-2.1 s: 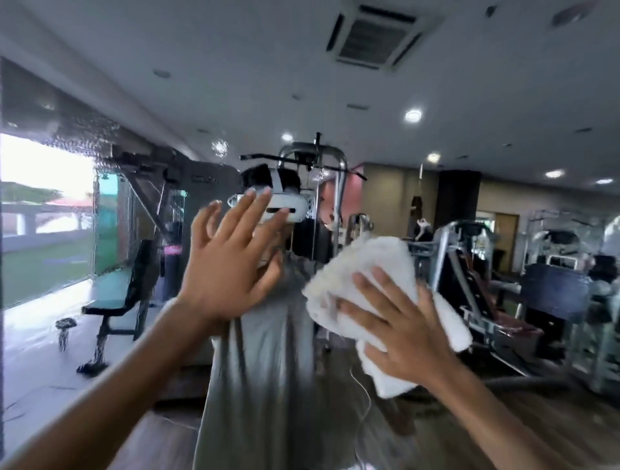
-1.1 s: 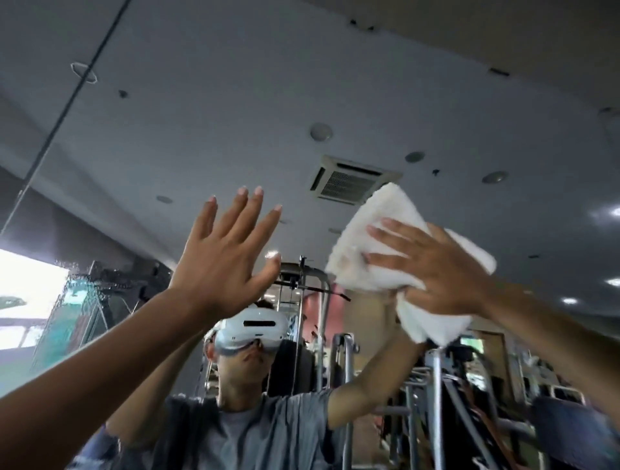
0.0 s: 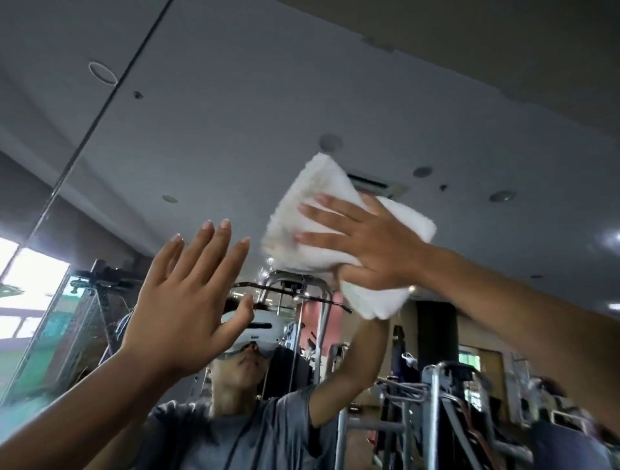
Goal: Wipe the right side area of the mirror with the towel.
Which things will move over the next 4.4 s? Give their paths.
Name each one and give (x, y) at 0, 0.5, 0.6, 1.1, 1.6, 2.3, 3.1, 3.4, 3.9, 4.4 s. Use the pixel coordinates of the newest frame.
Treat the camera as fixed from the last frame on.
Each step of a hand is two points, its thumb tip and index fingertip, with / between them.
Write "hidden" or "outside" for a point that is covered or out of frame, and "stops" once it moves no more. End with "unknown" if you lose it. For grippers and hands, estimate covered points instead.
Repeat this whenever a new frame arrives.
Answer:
white towel: (341, 231) (289, 232) (304, 265) (293, 285) (319, 348) outside outside outside outside outside
left hand: (248, 295)/(240, 242) (230, 325)/(218, 265) (220, 345)/(207, 279) (209, 370)/(197, 299) (177, 432)/(179, 354) outside/(150, 402) outside outside outside outside
right hand: (334, 267)/(297, 232) (261, 257)/(249, 211) (282, 299)/(261, 252) (255, 299)/(265, 247) (280, 353)/(302, 296) outside outside outside outside outside

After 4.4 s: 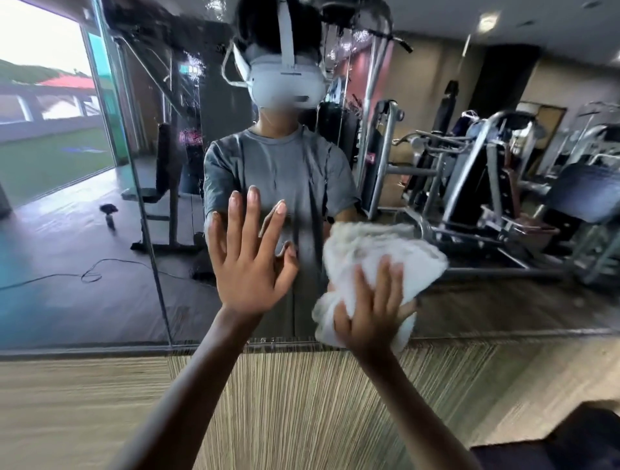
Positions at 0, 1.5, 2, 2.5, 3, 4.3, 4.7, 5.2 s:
white towel: (376, 281) (433, 118) outside outside outside outside outside outside
left hand: (288, 241)/(275, 199) (312, 80)/(284, 18) outside outside outside outside outside outside
right hand: (343, 291)/(355, 262) (385, 141)/(399, 70) outside outside outside outside unknown

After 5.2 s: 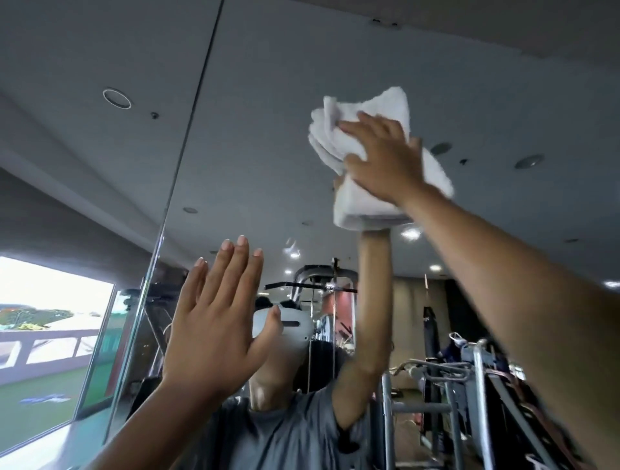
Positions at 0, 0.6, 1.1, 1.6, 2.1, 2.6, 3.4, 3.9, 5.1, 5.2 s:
white towel: (376, 157) (380, 180) (393, 212) (406, 243) (417, 294) (392, 358) (449, 322) (448, 421) outside outside
left hand: (272, 307)/(252, 254) (253, 344)/(236, 281) (252, 352)/(233, 290) (252, 353)/(232, 289) (247, 389)/(227, 321) (240, 420)/(226, 349) outside/(238, 406) outside/(235, 425) outside outside
right hand: (347, 155)/(339, 122) (347, 171)/(353, 135) (362, 212)/(359, 172) (384, 259)/(370, 214) (402, 316)/(376, 268) (379, 391)/(343, 354) (408, 320)/(423, 275) (426, 455)/(396, 394) outside outside

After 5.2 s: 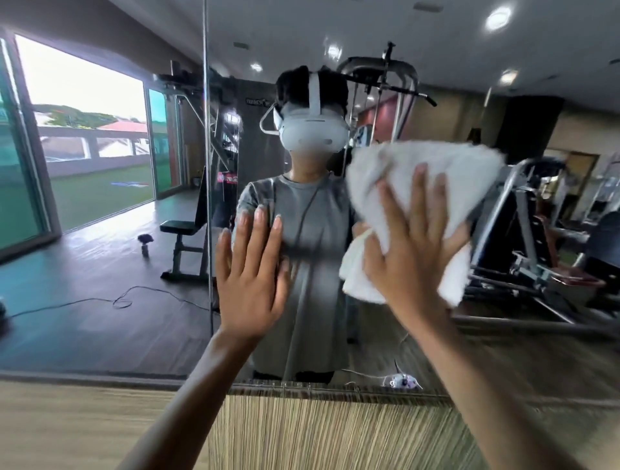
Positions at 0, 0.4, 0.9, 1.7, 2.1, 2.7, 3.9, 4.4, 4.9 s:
white towel: (417, 217) (411, 278) (388, 341) (365, 300) (416, 236) (421, 136) outside outside outside
left hand: (281, 257)/(272, 217) (271, 282)/(264, 245) (272, 286)/(265, 249) (272, 287)/(267, 250) (270, 262)/(255, 234) (268, 233)/(269, 193) outside outside outside
right hand: (369, 228)/(383, 177) (387, 305)/(369, 270) (369, 367)/(345, 348) (332, 324)/(325, 284) (384, 258)/(377, 210) (372, 147)/(383, 87) outside outside outside

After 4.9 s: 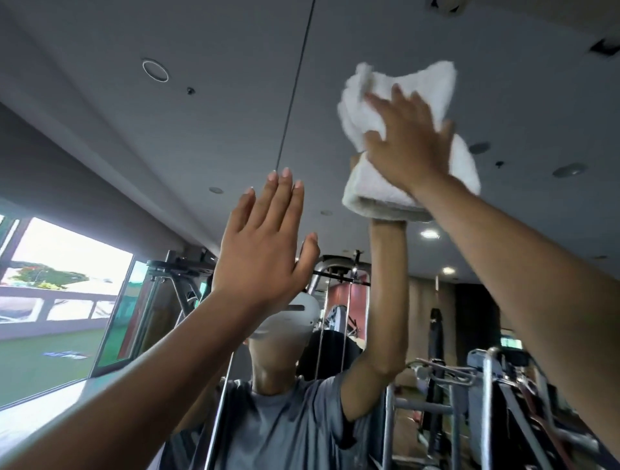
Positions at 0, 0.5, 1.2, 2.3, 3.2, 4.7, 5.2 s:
white towel: (405, 141) (413, 119) (313, 140) (297, 346) (369, 397) outside outside
left hand: (311, 230)/(294, 177) (311, 234)/(290, 185) (306, 241)/(282, 191) outside/(216, 416) outside outside outside
right hand: (370, 131)/(364, 92) (386, 97)/(387, 71) (279, 148)/(267, 106) (271, 391)/(225, 349) (335, 439)/(299, 381) outside outside

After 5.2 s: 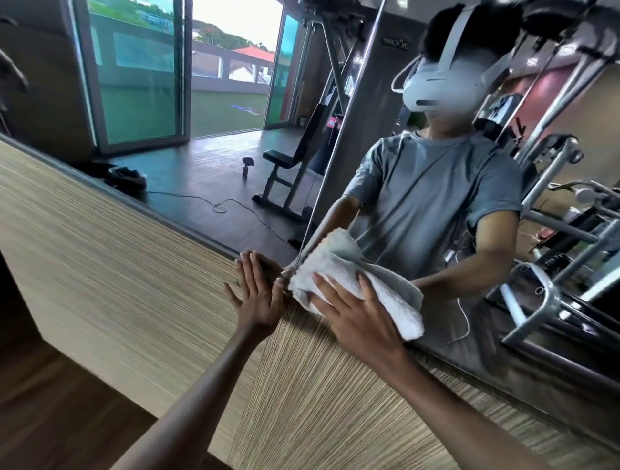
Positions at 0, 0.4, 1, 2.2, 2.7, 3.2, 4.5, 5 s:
white towel: (355, 286) (344, 279) (451, 333) (575, 399) (456, 342) outside outside outside
left hand: (278, 280)/(251, 254) (279, 280)/(250, 254) (306, 294)/(267, 271) (380, 335)/(336, 312) (381, 322)/(336, 309) (486, 390)/(429, 372) outside/(516, 420) (530, 412)/(483, 405)
right hand: (337, 308)/(316, 287) (323, 300)/(302, 275) (428, 353)/(403, 327) (550, 422)/(523, 393) (433, 367)/(415, 335) outside outside outside

